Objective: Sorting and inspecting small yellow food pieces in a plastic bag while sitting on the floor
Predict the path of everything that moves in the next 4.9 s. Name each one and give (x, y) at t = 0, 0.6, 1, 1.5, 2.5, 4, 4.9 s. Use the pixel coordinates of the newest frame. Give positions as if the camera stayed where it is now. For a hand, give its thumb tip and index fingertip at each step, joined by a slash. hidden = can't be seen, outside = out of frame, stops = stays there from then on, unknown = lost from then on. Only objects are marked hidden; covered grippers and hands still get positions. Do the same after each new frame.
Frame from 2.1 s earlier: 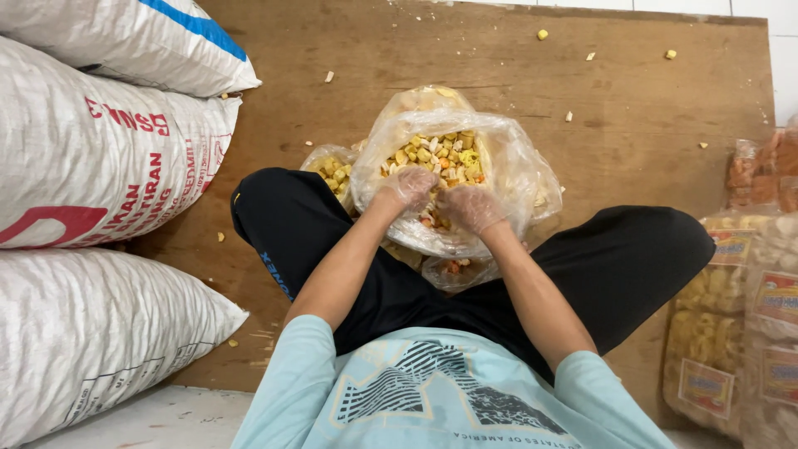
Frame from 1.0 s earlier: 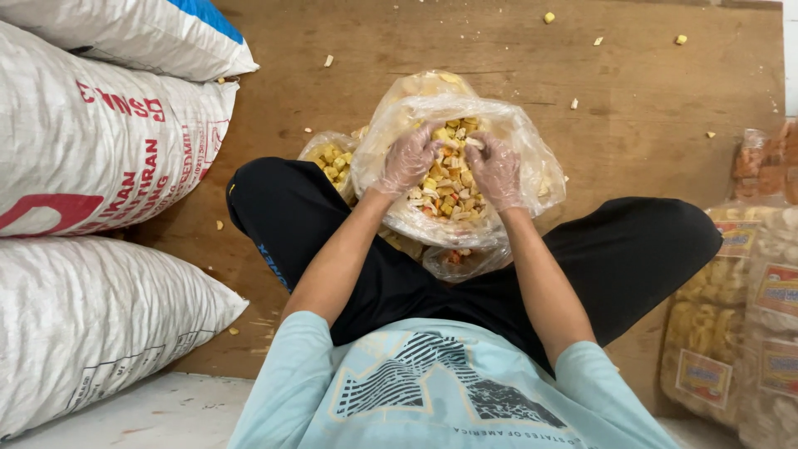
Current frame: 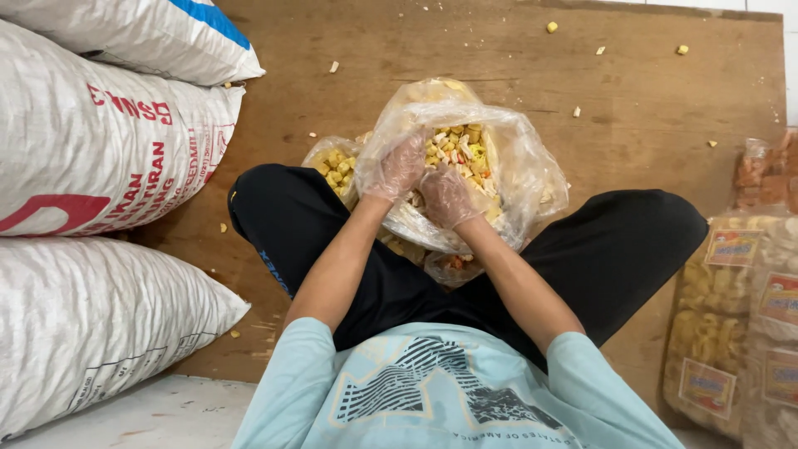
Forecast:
handful of yellow food pieces: hidden (445, 147) (425, 152) (321, 152) hidden hidden hidden
left hand: (428, 143)/(427, 136) (440, 160)/(446, 146) (427, 165)/(424, 146) (328, 158)/(321, 141) (326, 138)/(315, 118) (432, 151)/(435, 147) (431, 168)/(430, 164)
right hand: (424, 193)/(424, 195) (453, 150)/(450, 135) (422, 157)/(425, 137) (326, 158)/(318, 145) (419, 162)/(417, 152) (434, 165)/(427, 153) (436, 177)/(434, 164)

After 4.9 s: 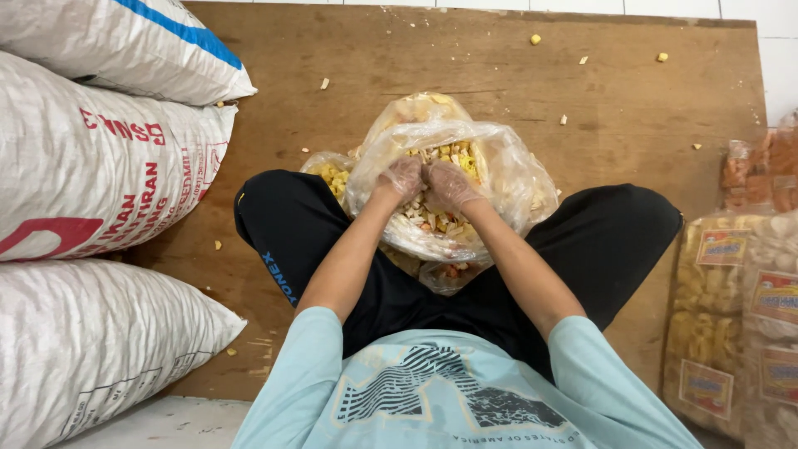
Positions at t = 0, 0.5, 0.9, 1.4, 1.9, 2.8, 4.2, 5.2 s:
left hand: (420, 183)/(419, 180) (426, 177)/(433, 169) (430, 150)/(430, 147) (431, 160)/(433, 145) (434, 164)/(434, 152) (425, 154)/(433, 142) (280, 169)/(262, 152) (424, 173)/(428, 170)
right hand: (424, 193)/(422, 180) (423, 179)/(422, 168) (437, 162)/(440, 139) (445, 169)/(437, 143) (445, 164)/(439, 143) (449, 153)/(442, 139) (301, 160)/(292, 142) (439, 169)/(442, 165)

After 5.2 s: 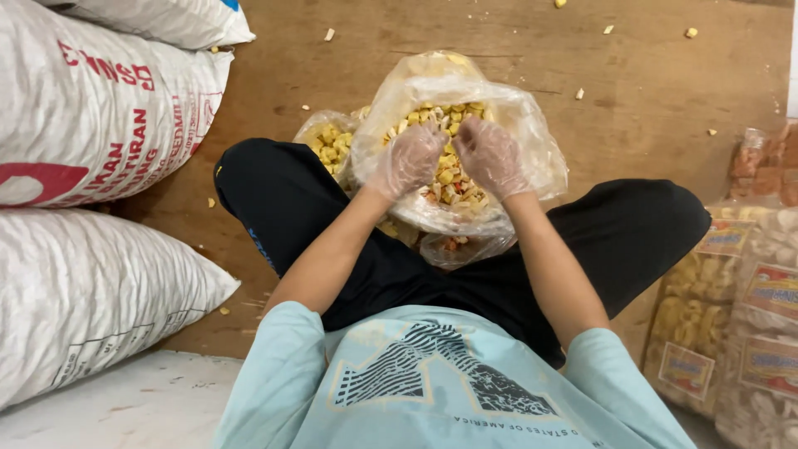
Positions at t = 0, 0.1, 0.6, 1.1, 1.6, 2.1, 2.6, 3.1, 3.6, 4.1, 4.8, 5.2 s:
handful of yellow food pieces: hidden hidden hidden hidden (434, 154) (450, 135) (376, 129) (289, 123) hidden hidden hidden hidden
left hand: (437, 145)/(441, 142) (428, 148)/(430, 150) (402, 156)/(400, 163) (402, 149)/(403, 155) (419, 156)/(423, 150) (447, 145)/(451, 127) (377, 134)/(375, 116) (287, 130)/(271, 110) (316, 119)/(312, 101) (425, 136)/(435, 123) (439, 150)/(440, 157) (437, 153)/(438, 157)
right hand: (454, 143)/(457, 139) (448, 156)/(451, 149) (439, 190)/(439, 176) (428, 187)/(428, 183) (443, 177)/(438, 163) (452, 144)/(454, 125) (375, 134)/(372, 117) (299, 117)/(284, 104) (355, 110)/(349, 97) (436, 145)/(436, 137) (424, 170)/(427, 160) (428, 162)/(435, 154)

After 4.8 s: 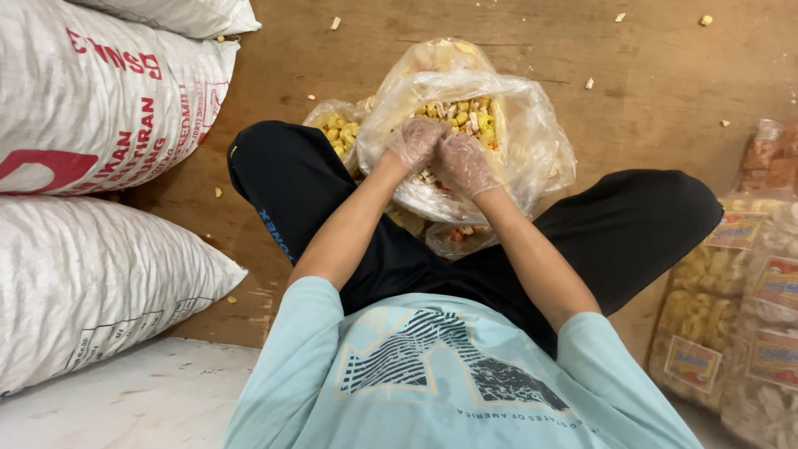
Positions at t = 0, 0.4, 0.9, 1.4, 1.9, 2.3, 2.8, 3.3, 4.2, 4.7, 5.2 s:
small clear plastic bag of pale food pieces: (405, 220) (405, 220) (405, 220) (405, 220) (405, 220) (372, 229) (376, 223) stops
few pale food slices: hidden hidden (456, 129) (424, 161) (380, 210) (374, 223) (382, 224) (382, 224) hidden hidden hidden
left hand: (446, 141)/(447, 149) (444, 144)/(444, 149) (446, 132)/(453, 126) (413, 168)/(424, 153) (371, 211)/(371, 203) (347, 193)/(344, 197) (340, 194)/(328, 188) (345, 202)/(333, 197) (344, 178)/(338, 185) (341, 193)/(332, 183) (334, 188)/(333, 183)
right hand: (431, 162)/(433, 152) (434, 154)/(441, 146) (456, 132)/(460, 119) (420, 168)/(424, 152) (378, 219)/(375, 201) (374, 228)/(370, 213) (417, 245)/(402, 235) (408, 235)/(414, 233) (408, 227)/(403, 225) (415, 218)/(409, 220) (412, 222)/(414, 225)

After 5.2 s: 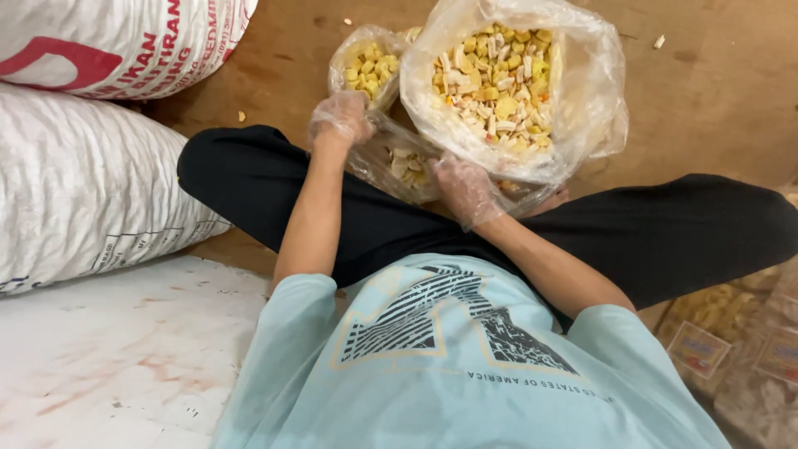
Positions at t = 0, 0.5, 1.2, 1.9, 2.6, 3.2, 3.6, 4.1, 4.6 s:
small clear plastic bag of pale food pieces: (399, 162) (397, 168) (390, 156) (385, 154) (409, 166) stops
few whitish food pieces: hidden hidden hidden hidden hidden hidden hidden (464, 106) (395, 146)
left hand: (363, 120)/(362, 115) (404, 149)/(397, 122) (386, 124)/(373, 78) (335, 59)/(332, 72) (454, 56)/(461, 39) (439, 62)/(440, 57) (462, 80)/(459, 82) (447, 92)/(456, 95) (381, 135)/(389, 127)
right hand: (441, 168)/(442, 172) (414, 195)/(393, 186) (418, 188)/(412, 185) (417, 180)/(415, 172) (529, 71)/(510, 54) (504, 78)/(503, 93) (512, 93)/(513, 94) (469, 113)/(474, 104) (402, 152)/(403, 140)

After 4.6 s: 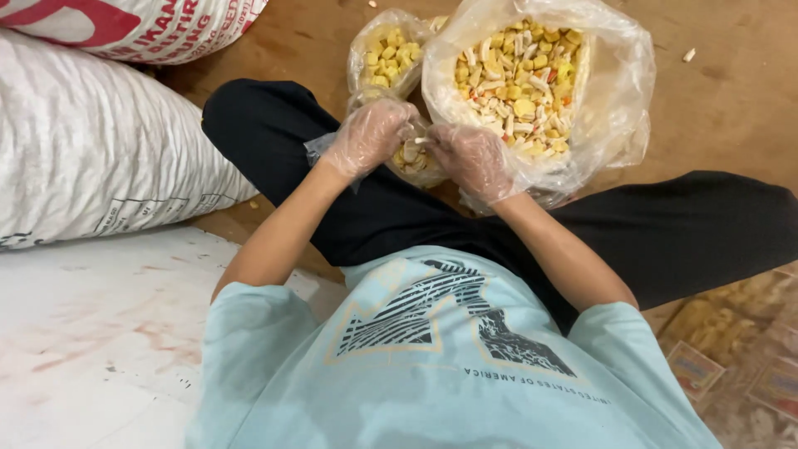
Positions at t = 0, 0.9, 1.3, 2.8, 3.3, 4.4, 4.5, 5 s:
left hand: (409, 127)/(418, 119) (492, 81)/(505, 95) (513, 88)/(515, 92) (425, 130)/(419, 131) (398, 130)/(393, 132) (468, 53)/(472, 47) (466, 52)/(471, 41) (460, 42)/(471, 38)
right hand: (429, 146)/(430, 135) (542, 102)/(539, 92) (530, 116)/(529, 109) (439, 137)/(441, 130) (426, 141)/(427, 131) (530, 87)/(521, 77) (521, 85)/(512, 73) (509, 80)/(502, 81)

